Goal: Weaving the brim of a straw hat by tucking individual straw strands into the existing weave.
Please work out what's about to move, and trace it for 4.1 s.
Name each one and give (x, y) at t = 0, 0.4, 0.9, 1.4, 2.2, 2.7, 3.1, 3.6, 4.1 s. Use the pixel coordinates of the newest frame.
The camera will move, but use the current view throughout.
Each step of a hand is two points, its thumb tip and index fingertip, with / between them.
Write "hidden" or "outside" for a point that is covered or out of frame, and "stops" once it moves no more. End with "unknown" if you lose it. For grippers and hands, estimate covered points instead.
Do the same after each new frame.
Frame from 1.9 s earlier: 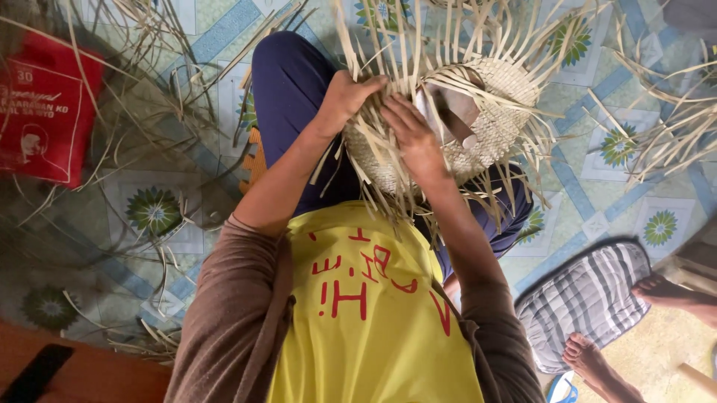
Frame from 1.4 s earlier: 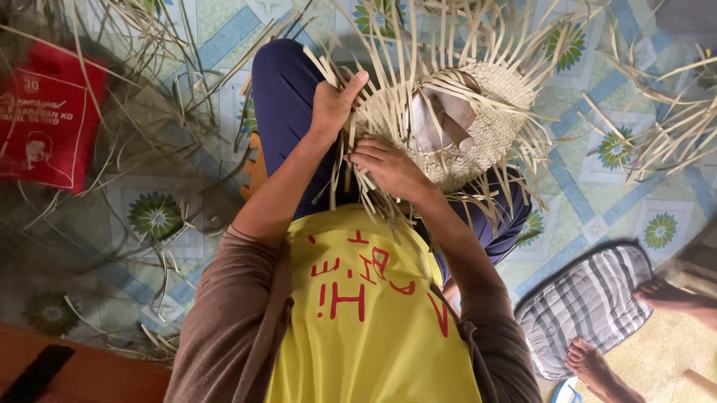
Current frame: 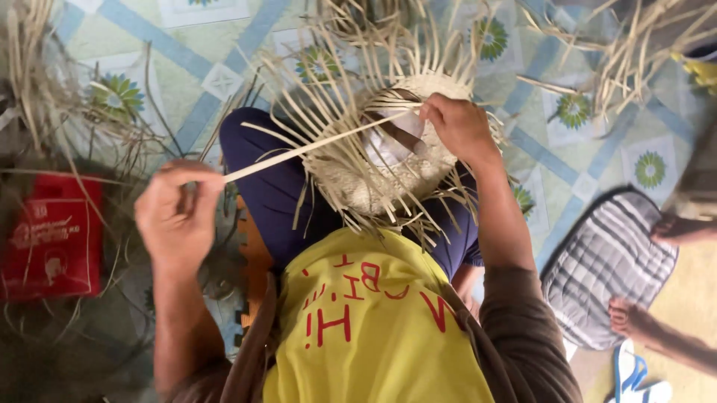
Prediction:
thin straw strand: (319, 143) (327, 140) (293, 159) (302, 173) (317, 162) (319, 157) (317, 156) (317, 155) (322, 144)
left hand: (223, 175)/(214, 177) (238, 163)/(231, 161) (256, 182)/(254, 183) (259, 186)/(256, 181) (317, 166)/(315, 170) (317, 165)/(320, 157) (307, 153)/(320, 141) (310, 163)/(317, 158) (316, 162)/(318, 162)
right hand: (426, 111)/(426, 116) (471, 82)/(468, 75) (328, 141)/(329, 141) (330, 147)/(334, 144) (322, 153)/(327, 152) (319, 154)/(323, 151) (318, 155)/(322, 153) (316, 153)/(319, 153) (326, 129)/(329, 129)

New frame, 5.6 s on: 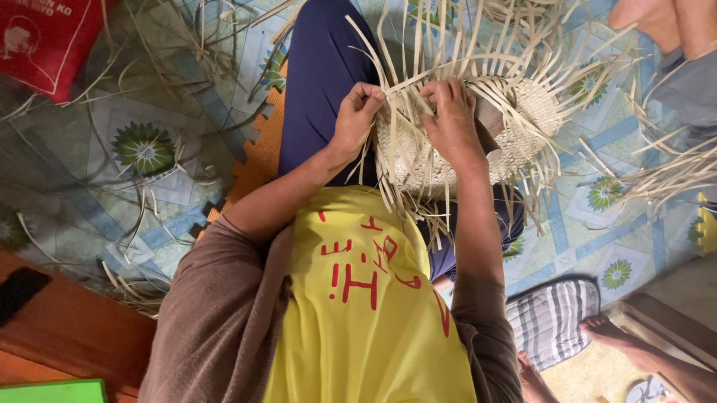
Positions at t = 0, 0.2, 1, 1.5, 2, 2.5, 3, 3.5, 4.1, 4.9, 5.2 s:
left hand: (387, 94)/(388, 96) (387, 95)/(387, 96) (382, 101)/(383, 97) (377, 96)/(386, 96) (383, 97)/(389, 93) (391, 96)/(392, 98) (393, 89)/(392, 99) (395, 89)/(392, 95) (399, 81)/(389, 103) (387, 84)/(388, 95) (383, 82)/(382, 94)
right hand: (419, 120)/(424, 96) (404, 114)/(419, 94) (398, 104)/(390, 93) (392, 110)/(384, 106) (387, 84)/(393, 73) (396, 82)/(397, 79) (405, 83)/(401, 77) (411, 83)/(421, 80) (407, 134)/(402, 131) (483, 253)/(488, 243) (423, 131)/(432, 128)

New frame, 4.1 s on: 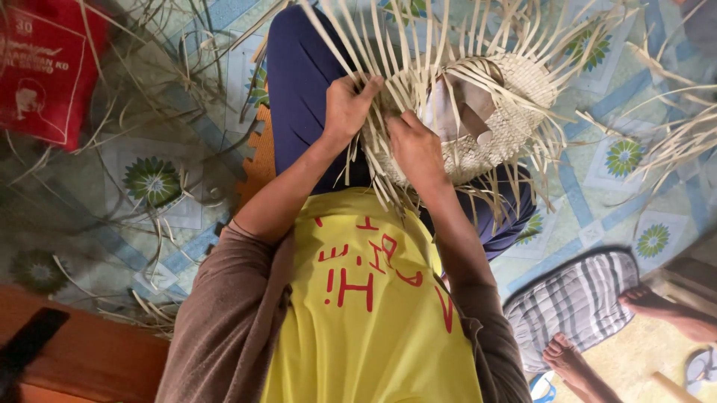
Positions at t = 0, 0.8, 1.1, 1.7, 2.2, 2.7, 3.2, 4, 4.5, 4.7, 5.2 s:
left hand: (377, 75)/(373, 98) (367, 80)/(372, 91) (362, 79)/(365, 91) (366, 80)/(370, 91) (381, 105)/(376, 82) (367, 123)/(356, 102) (372, 126)/(356, 85) (374, 101)/(366, 87) (366, 92)/(368, 88) stops
right hand: (395, 126)/(390, 124) (482, 233)/(485, 223) (405, 120)/(414, 115) (407, 70)/(413, 73) (383, 15)/(389, 23) (397, 48)/(404, 57) (413, 1)/outside (423, 56)/(407, 49) (394, 95)/(376, 98) (397, 81)/(388, 87) (392, 92)/(374, 95)

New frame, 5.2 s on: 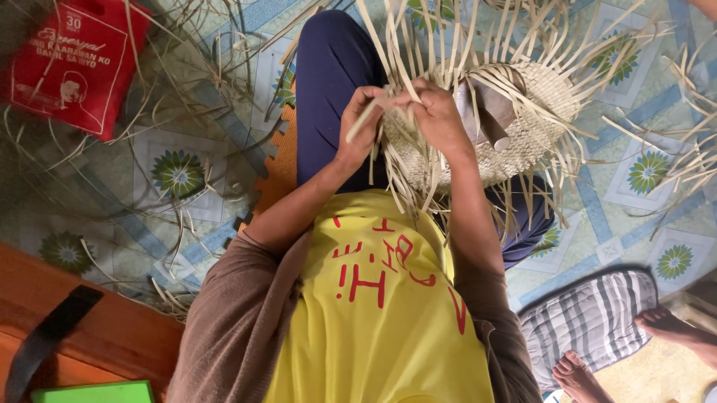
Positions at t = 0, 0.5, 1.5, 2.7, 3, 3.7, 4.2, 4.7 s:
woven straw hat: (479, 125) (479, 125) (476, 120) (485, 142) (485, 142) (485, 142) (499, 142) (492, 132)
thin straw strand: hidden hidden hidden (506, 194) (498, 197) (526, 210) (526, 221) (531, 209)
left hand: (386, 98)/(388, 94) (391, 94)/(393, 86) (399, 47)/(399, 70) (481, 147)/(465, 146) (461, 144)/(451, 143) (548, 183)/(564, 175) (494, 197)/(514, 189) (485, 200)/(502, 192)
right hand: (409, 101)/(391, 103) (413, 96)/(403, 103) (407, 134)/(397, 131) (539, 240)/(531, 243) (537, 244)/(530, 245) (515, 271)/(514, 267) (493, 247)/(494, 249) (502, 233)/(502, 240)

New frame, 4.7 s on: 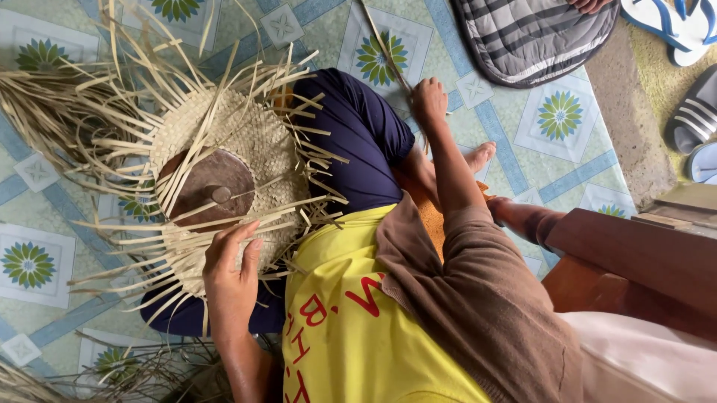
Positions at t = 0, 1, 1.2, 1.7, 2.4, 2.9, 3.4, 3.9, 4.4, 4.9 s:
woven straw hat: (226, 190) (226, 202) (226, 202) (226, 202) (221, 192) (219, 197) (210, 205) (223, 193) stops
thin straw strand: (385, 49) (178, 267) (164, 300) (212, 278) (208, 257) (204, 259) (196, 264) (193, 248) (184, 253) (202, 258)
left hand: (260, 245)/(254, 227) (181, 293)/(183, 292) (161, 310)/(159, 310) (215, 309)/(223, 311) (214, 257)/(211, 255) (208, 263)/(205, 260) (183, 283)/(193, 253) (207, 260)/(211, 255) (208, 261)/(209, 255) (214, 256)/(211, 253)
right hand: (411, 89)/(421, 88) (168, 231)/(157, 230) (170, 290)/(162, 292) (195, 255)/(196, 253) (201, 255)/(200, 256) (199, 256)/(198, 255) (196, 260)/(194, 259) (173, 235)/(179, 237) (156, 248)/(154, 250) (200, 258)/(197, 268)

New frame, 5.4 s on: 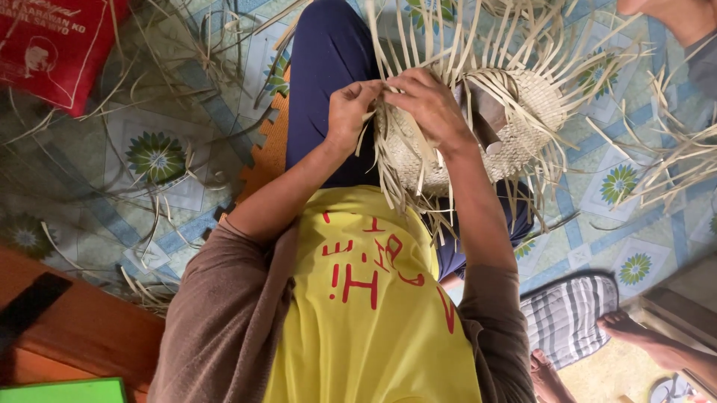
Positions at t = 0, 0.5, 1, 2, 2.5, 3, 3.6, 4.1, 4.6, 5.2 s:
left hand: (375, 87)/(383, 90) (379, 91)/(387, 88) (386, 90)/(389, 88) (396, 88)/(389, 98) (394, 82)/(392, 89) (400, 85)/(396, 95) (385, 96)/(386, 74) (296, 122)/(310, 92) (321, 86)/(327, 102) (385, 38)/(382, 65)
right hand: (396, 103)/(383, 97) (393, 88)/(390, 92) (393, 76)/(398, 74) (397, 60)/(405, 66) (407, 98)/(409, 101) (455, 93)/(444, 99) (365, 127)/(411, 80) (373, 128)/(409, 81) (379, 127)/(410, 87) (379, 127)/(412, 85)

